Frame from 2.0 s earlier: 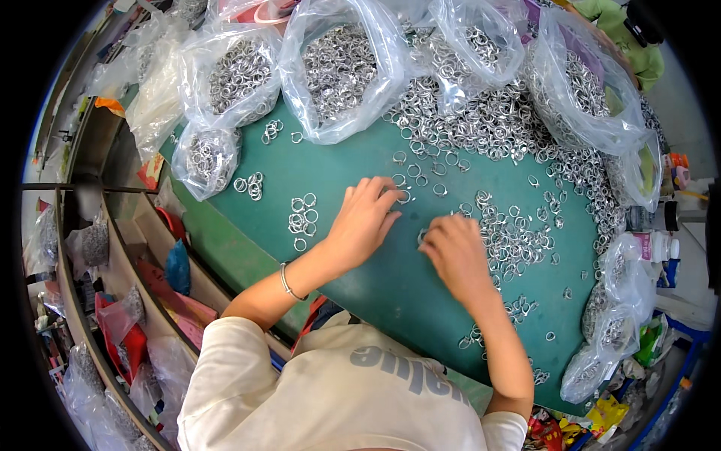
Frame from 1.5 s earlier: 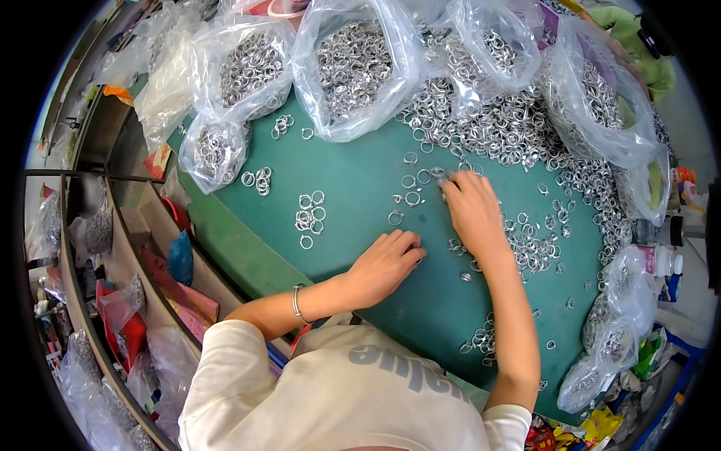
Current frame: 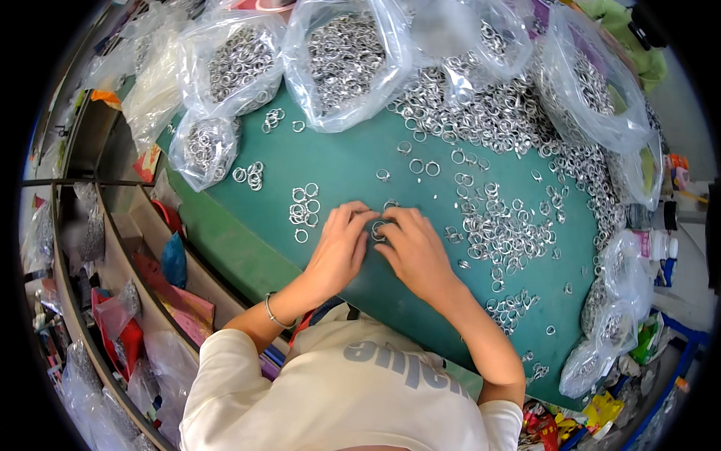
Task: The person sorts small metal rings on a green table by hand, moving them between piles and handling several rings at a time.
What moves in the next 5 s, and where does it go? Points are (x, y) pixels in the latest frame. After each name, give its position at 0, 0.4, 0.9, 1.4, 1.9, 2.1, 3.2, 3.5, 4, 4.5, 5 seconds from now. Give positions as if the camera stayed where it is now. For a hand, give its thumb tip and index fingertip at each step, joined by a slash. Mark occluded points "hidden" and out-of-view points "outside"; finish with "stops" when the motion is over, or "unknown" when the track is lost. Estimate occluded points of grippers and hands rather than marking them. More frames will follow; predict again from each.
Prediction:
silver ring: (377, 231) (385, 241) (395, 252) (399, 250) (387, 237) (392, 235) hidden hidden hidden hidden (367, 238)
silver ring with flat top: hidden hidden (483, 219) (472, 218) (556, 250) (627, 273) hidden hidden hidden hidden hidden
small silver ring: hidden hidden hidden hidden hidden hidden (459, 262) (431, 270) stops
left hand: (366, 237)/(379, 215) (383, 248)/(391, 238) (393, 245)/(402, 241) (397, 250)/(408, 245) (392, 237)/(402, 234) (397, 235)/(407, 230) (393, 245)/(405, 235) (383, 245)/(396, 224) (374, 247)/(383, 227) (397, 222)/(402, 213) (431, 258)/(445, 246)
right hand: (381, 250)/(382, 233) (489, 238)/(498, 221) (492, 228)/(494, 216) (472, 224)/(480, 221) (562, 256)/(565, 252) (623, 274)/(627, 275) (454, 271)/(461, 265) (449, 267)/(455, 258) (483, 243)/(484, 235) (466, 248)/(461, 224) (466, 290)/(464, 269)

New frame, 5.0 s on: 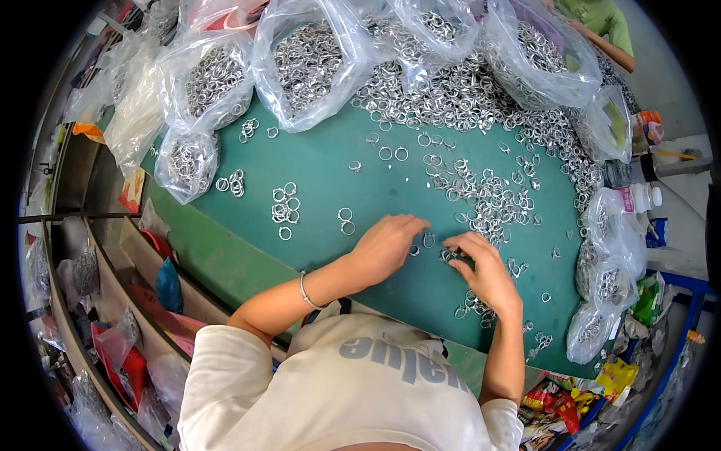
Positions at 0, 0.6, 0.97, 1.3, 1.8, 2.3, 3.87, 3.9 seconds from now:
plain silver ring: (405, 246) (415, 250) (411, 251) (420, 268) (388, 246) (406, 248) hidden hidden
small silver ring: (413, 250) (438, 265) (435, 270) (483, 294) (536, 321) hidden hidden hidden
left hand: (414, 241)/(425, 227) (408, 261)/(420, 244) (405, 261)/(414, 248) (412, 277)/(421, 263) (380, 257)/(391, 238) (398, 255)/(411, 237) (452, 221)/(473, 211) (450, 216)/(468, 205)
right hand: (452, 267)/(447, 246) (444, 276)/(445, 255) (438, 278)/(442, 258) (434, 283)/(443, 265) (540, 317)/(542, 316) (539, 290)/(544, 288) (509, 219)/(517, 195) (510, 221)/(519, 198)

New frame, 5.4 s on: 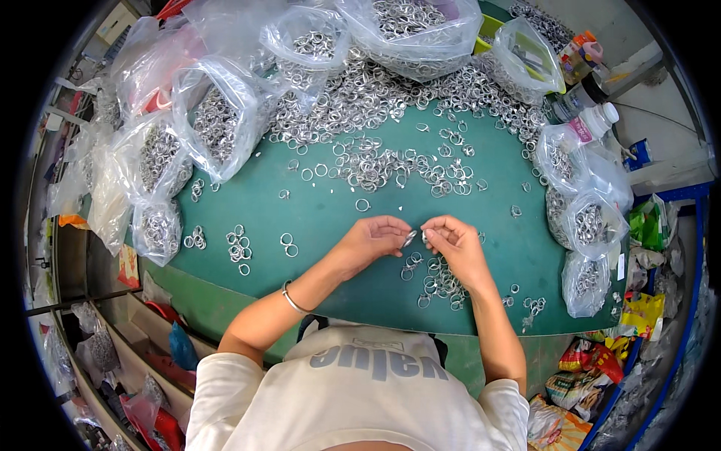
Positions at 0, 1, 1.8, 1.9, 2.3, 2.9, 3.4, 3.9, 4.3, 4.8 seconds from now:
small bunch of silver rings: (412, 237) (417, 247) (435, 245) (436, 243) (433, 251) (450, 245) hidden hidden hidden hidden
handful of silver rings: hidden hidden hidden hidden hidden (373, 165) (373, 165) (373, 165) (373, 165) (403, 165)
left hand: (400, 242)/(409, 231) (411, 228)/(425, 228) (436, 245)/(442, 238) (436, 244)/(442, 236) (431, 248)/(437, 240) (412, 253)/(423, 222) (253, 238)/(251, 217) (245, 240)/(247, 228) (306, 206)/(300, 176) (326, 172)/(329, 163)
right hand: (424, 234)/(422, 230) (440, 253)/(437, 238) (444, 255)/(441, 240) (444, 251)/(443, 235) (440, 253)/(439, 243) (450, 253)/(453, 239) (480, 243)/(483, 223) (461, 259)/(458, 239) (381, 221)/(375, 160) (384, 168)/(385, 162)

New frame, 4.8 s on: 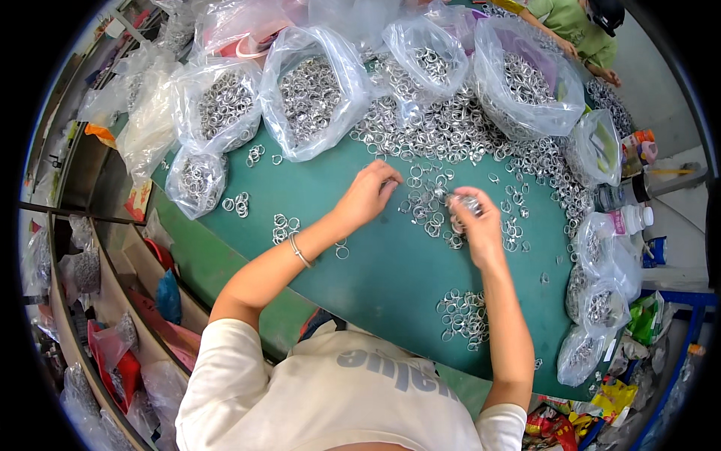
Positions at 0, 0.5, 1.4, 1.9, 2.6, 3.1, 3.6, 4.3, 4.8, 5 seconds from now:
handful of silver rings: (469, 206) (514, 215) (491, 223) (491, 223) (464, 213) (461, 195) (457, 199) (457, 199) hidden hidden
left hand: (393, 186)/(399, 179) (410, 223)/(425, 213) (378, 186)/(402, 168) (400, 173)/(408, 172) (416, 231)/(437, 208) (440, 242)/(466, 223) (421, 200)/(431, 183) (430, 178)/(435, 176) (427, 205)/(455, 191) (454, 244)/(475, 225)
right hand: (450, 203)/(452, 197) (507, 212)/(518, 195) (515, 218)/(517, 214) (523, 245)/(537, 224) (468, 198)/(462, 191) (516, 219)/(520, 214) (516, 205)/(529, 191) (514, 200)/(518, 192) (519, 219)/(520, 215) (507, 244)/(510, 240)

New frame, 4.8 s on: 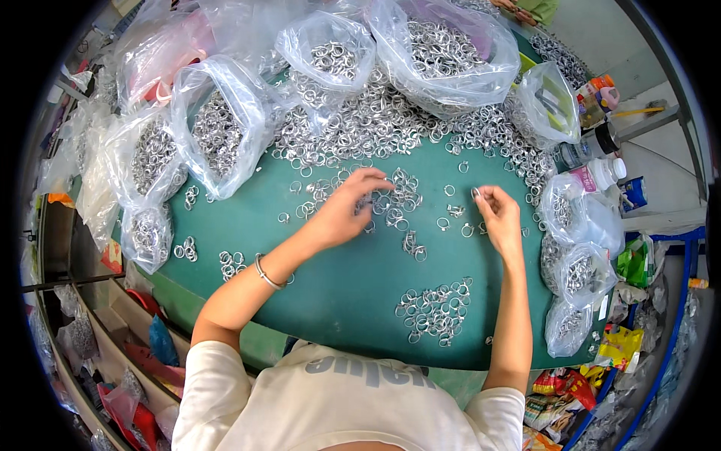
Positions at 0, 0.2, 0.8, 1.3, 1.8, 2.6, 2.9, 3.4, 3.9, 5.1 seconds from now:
silver ring with ornament: hidden hidden hidden hidden hidden hidden hidden hidden (456, 238) (406, 285)
left hand: (366, 209)/(392, 188) (404, 242)/(422, 218) (402, 253)/(413, 238) (415, 253)/(427, 244) (410, 252)/(431, 246) (421, 295)/(454, 290) (450, 268)/(459, 268) (260, 192)/(261, 175) (380, 232)/(389, 201) (397, 282)/(402, 276)
right hand: (473, 199)/(474, 194) (463, 230)/(466, 224) (440, 265)/(440, 254) (466, 267)/(465, 258) (483, 260)/(482, 247) (503, 265)/(510, 251) (450, 282)/(454, 262) (484, 234)/(479, 222) (469, 233)/(460, 225) (413, 282)/(410, 271)

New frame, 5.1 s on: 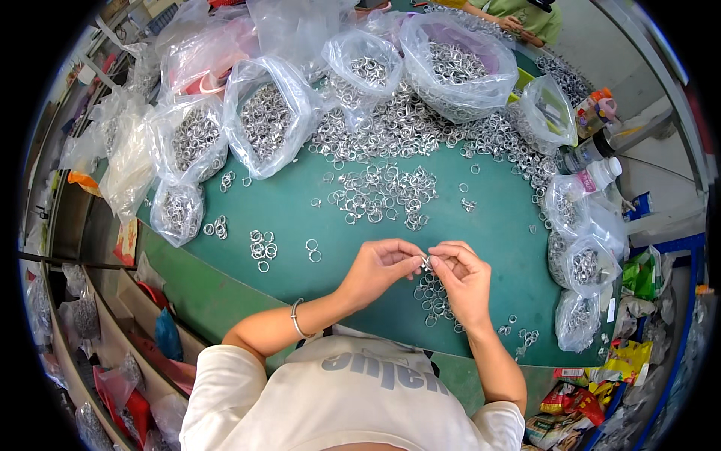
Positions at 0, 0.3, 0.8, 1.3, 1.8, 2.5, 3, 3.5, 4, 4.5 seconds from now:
silver ring with ornament: (426, 263) (424, 265) (420, 265) (423, 269) (431, 271) (416, 276) (407, 292) (400, 309) (387, 319) (368, 315)
left hand: (418, 259)/(422, 256) (416, 262)/(420, 260) (410, 257)/(416, 258) (412, 265)/(422, 255) (415, 272)/(426, 265) (405, 280)/(412, 274) (393, 297)/(399, 285) (386, 319)/(394, 308) (379, 325)/(389, 309) (356, 314)/(373, 304)
right hand: (432, 259)/(430, 249) (431, 262)/(427, 254) (427, 265)/(424, 252) (426, 270)/(422, 270) (434, 272)/(433, 271) (424, 279)/(421, 279) (409, 291)/(403, 298) (398, 316)/(394, 314) (389, 322)/(387, 320) (371, 313)/(369, 316)

